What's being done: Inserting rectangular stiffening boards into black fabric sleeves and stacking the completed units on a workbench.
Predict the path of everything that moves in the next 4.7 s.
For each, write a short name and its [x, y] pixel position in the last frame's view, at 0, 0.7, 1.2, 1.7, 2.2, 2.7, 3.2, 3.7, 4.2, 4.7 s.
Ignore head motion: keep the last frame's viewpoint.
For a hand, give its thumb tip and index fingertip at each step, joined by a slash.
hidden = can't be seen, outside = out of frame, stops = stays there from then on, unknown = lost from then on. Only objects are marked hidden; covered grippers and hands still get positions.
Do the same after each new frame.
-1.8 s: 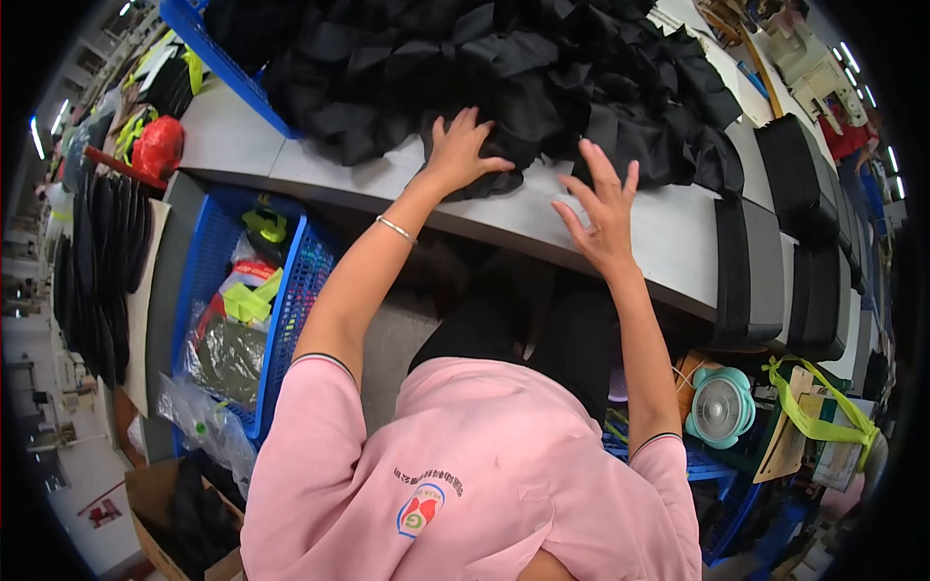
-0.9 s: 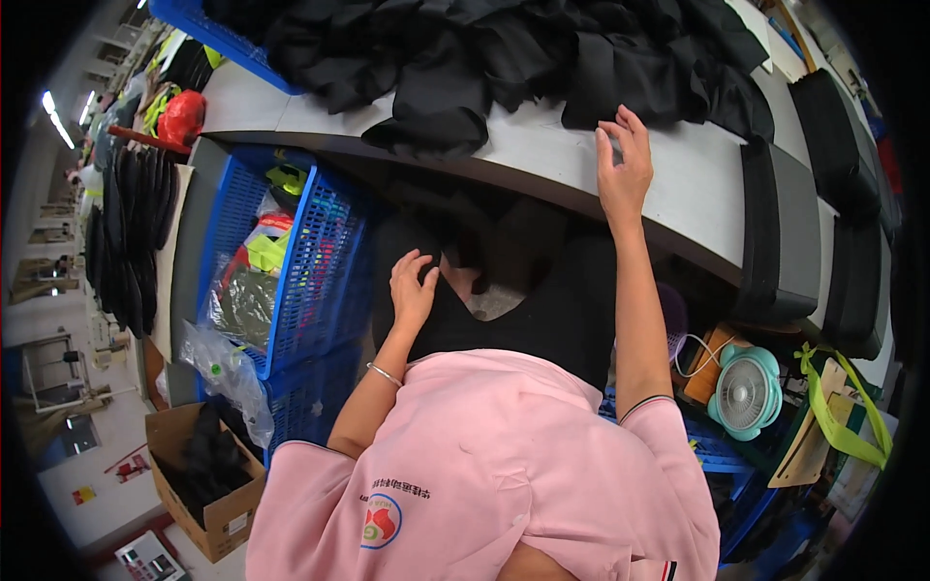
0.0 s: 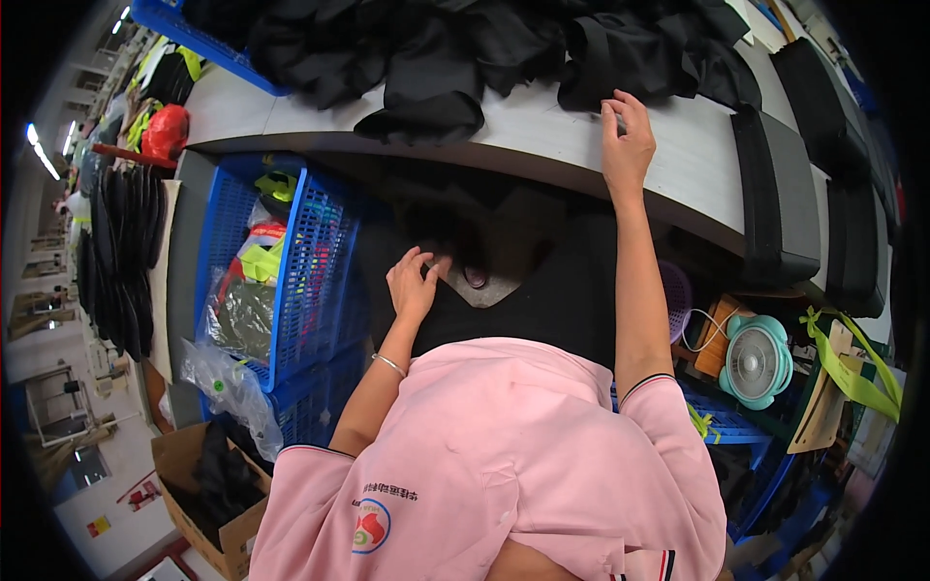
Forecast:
black fabric sleeve with strap loop: hidden hidden hidden hidden hidden hidden hidden hidden [570, 255] [671, 220]
right hand: [609, 106]/[609, 103] [610, 106]/[609, 104] [609, 106]/[609, 103] [608, 107]/[609, 103] [609, 109]/[607, 107] [601, 110]/[603, 110] [597, 115]/[597, 115] [593, 116]/[595, 116] [583, 148]/[587, 135] [703, 236]/[705, 225]

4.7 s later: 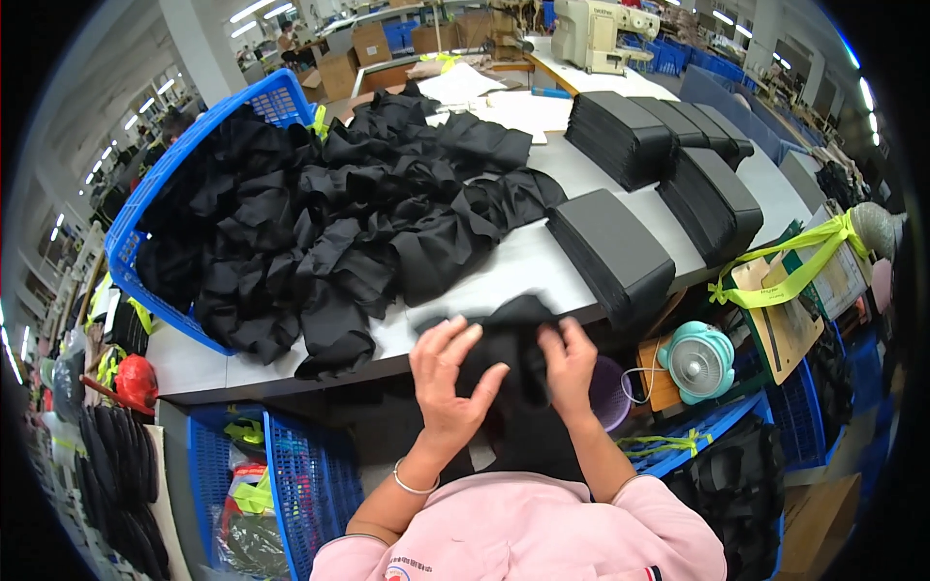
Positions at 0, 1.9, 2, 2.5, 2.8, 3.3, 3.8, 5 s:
black fabric sleeve with strap loop: [501, 346] [569, 437] [567, 437] [565, 418] [554, 403] [568, 325] [456, 337] [484, 388]
left hand: [499, 366]/[477, 333] [534, 385]/[536, 365] [533, 385]/[540, 373] [515, 381]/[519, 371] [518, 376]/[516, 364] [545, 389]/[551, 382] [424, 261]/[436, 268] [451, 361]/[469, 353]
right hand: [541, 335]/[538, 327] [533, 393]/[548, 352] [549, 382]/[553, 351] [527, 383]/[546, 346] [513, 360]/[520, 332] [533, 332]/[524, 323] [481, 421]/[475, 392] [508, 345]/[518, 334]

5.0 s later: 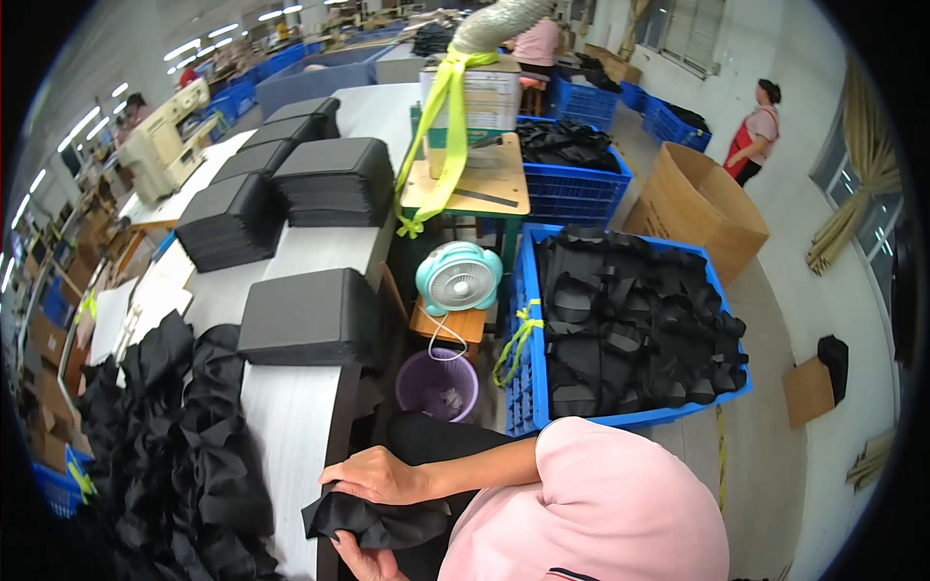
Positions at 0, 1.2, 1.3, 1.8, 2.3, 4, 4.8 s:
black fabric sleeve with strap loop: [371, 520] [380, 511] [395, 518] [376, 476] [315, 516] [363, 506] [368, 497]
right hand: [334, 488]/[327, 476] [370, 487]/[381, 489] [363, 498]/[378, 497] [389, 527]/[376, 518] [370, 544]/[378, 526] [363, 464]/[344, 440] [367, 404]/[360, 414]

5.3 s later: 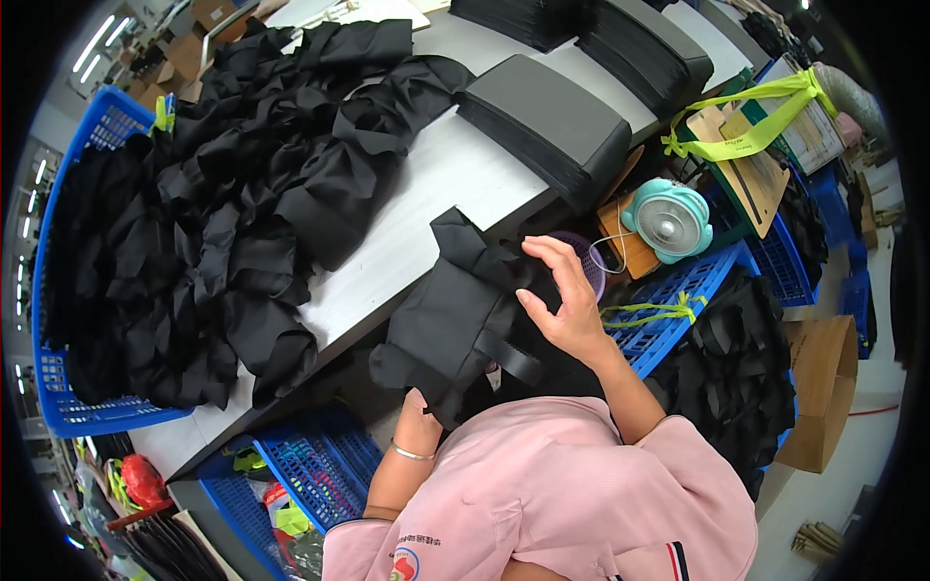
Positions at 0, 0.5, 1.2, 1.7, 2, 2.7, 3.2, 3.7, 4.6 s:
black fabric sleeve with strap loop: [453, 317] [410, 291] [443, 178] [465, 171] [467, 179] [455, 171] [446, 175] [456, 182] [448, 192]
dark grey rectangular stiffening board: [546, 109] [546, 109] [546, 109] [546, 109] [546, 109] [546, 109] [546, 109] [546, 109] [463, 162]
left hand: [460, 335]/[470, 305] [394, 324]/[400, 294] [449, 274]/[434, 248] [438, 237]/[433, 232] [400, 224]/[399, 214] [375, 207]/[370, 199] [365, 213]/[364, 204] [399, 219]/[390, 207] [476, 276]/[444, 229]
right hand: [525, 294]/[531, 249] [528, 281]/[530, 271] [519, 250]/[511, 237] [470, 251]/[482, 237] [486, 221]/[496, 209] [445, 251]/[459, 226] [423, 243]/[431, 229] [513, 207]/[542, 173] [534, 238]/[545, 221]

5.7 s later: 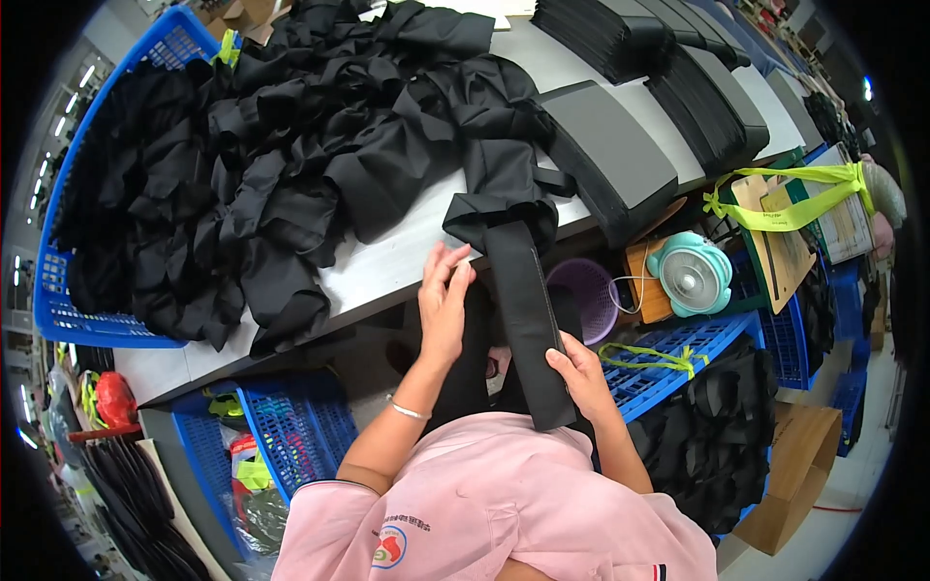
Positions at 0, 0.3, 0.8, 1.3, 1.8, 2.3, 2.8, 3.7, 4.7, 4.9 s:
black fabric sleeve with strap loop: [501, 182] [514, 166] [529, 202] [525, 227] [502, 235] [479, 243] [484, 243] [482, 209] [482, 190] [482, 194]
left hand: [464, 265]/[470, 251] [473, 242]/[469, 228] [513, 302]/[536, 288] [494, 349]/[499, 307] [512, 329]/[496, 274] [492, 320]/[502, 283] [500, 321]/[511, 287] [441, 305]/[450, 292] [457, 277]/[462, 283] [443, 270]/[452, 280]
right hand: [549, 352]/[541, 335] [552, 335]/[544, 313] [533, 316]/[535, 300] [534, 269]/[527, 253] [556, 259]/[527, 242] [549, 276]/[519, 258] [543, 270]/[518, 262] [482, 285]/[476, 275] [464, 264]/[470, 247] [467, 267]/[475, 250]

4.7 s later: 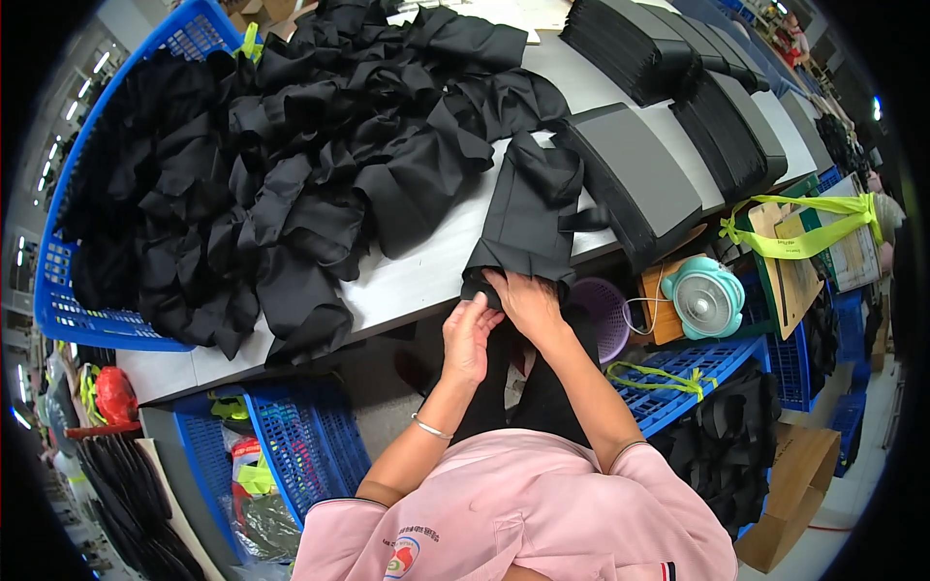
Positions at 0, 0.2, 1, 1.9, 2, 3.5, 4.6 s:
black fabric sleeve with strap loop: [529, 215] [528, 219] [520, 225] [527, 239] [526, 238] [505, 254] [509, 257]
left hand: [484, 295]/[488, 301] [471, 288]/[478, 297] [622, 323]/[614, 315] [482, 337]/[476, 317] [493, 351]/[492, 333] [468, 336]/[467, 349] [474, 340]/[472, 353]
right hand: [490, 281]/[496, 263] [493, 285]/[500, 267] [492, 307]/[494, 286] [488, 312]/[495, 309] [486, 310]/[492, 307] [547, 198]/[558, 189] [555, 192]/[561, 192]

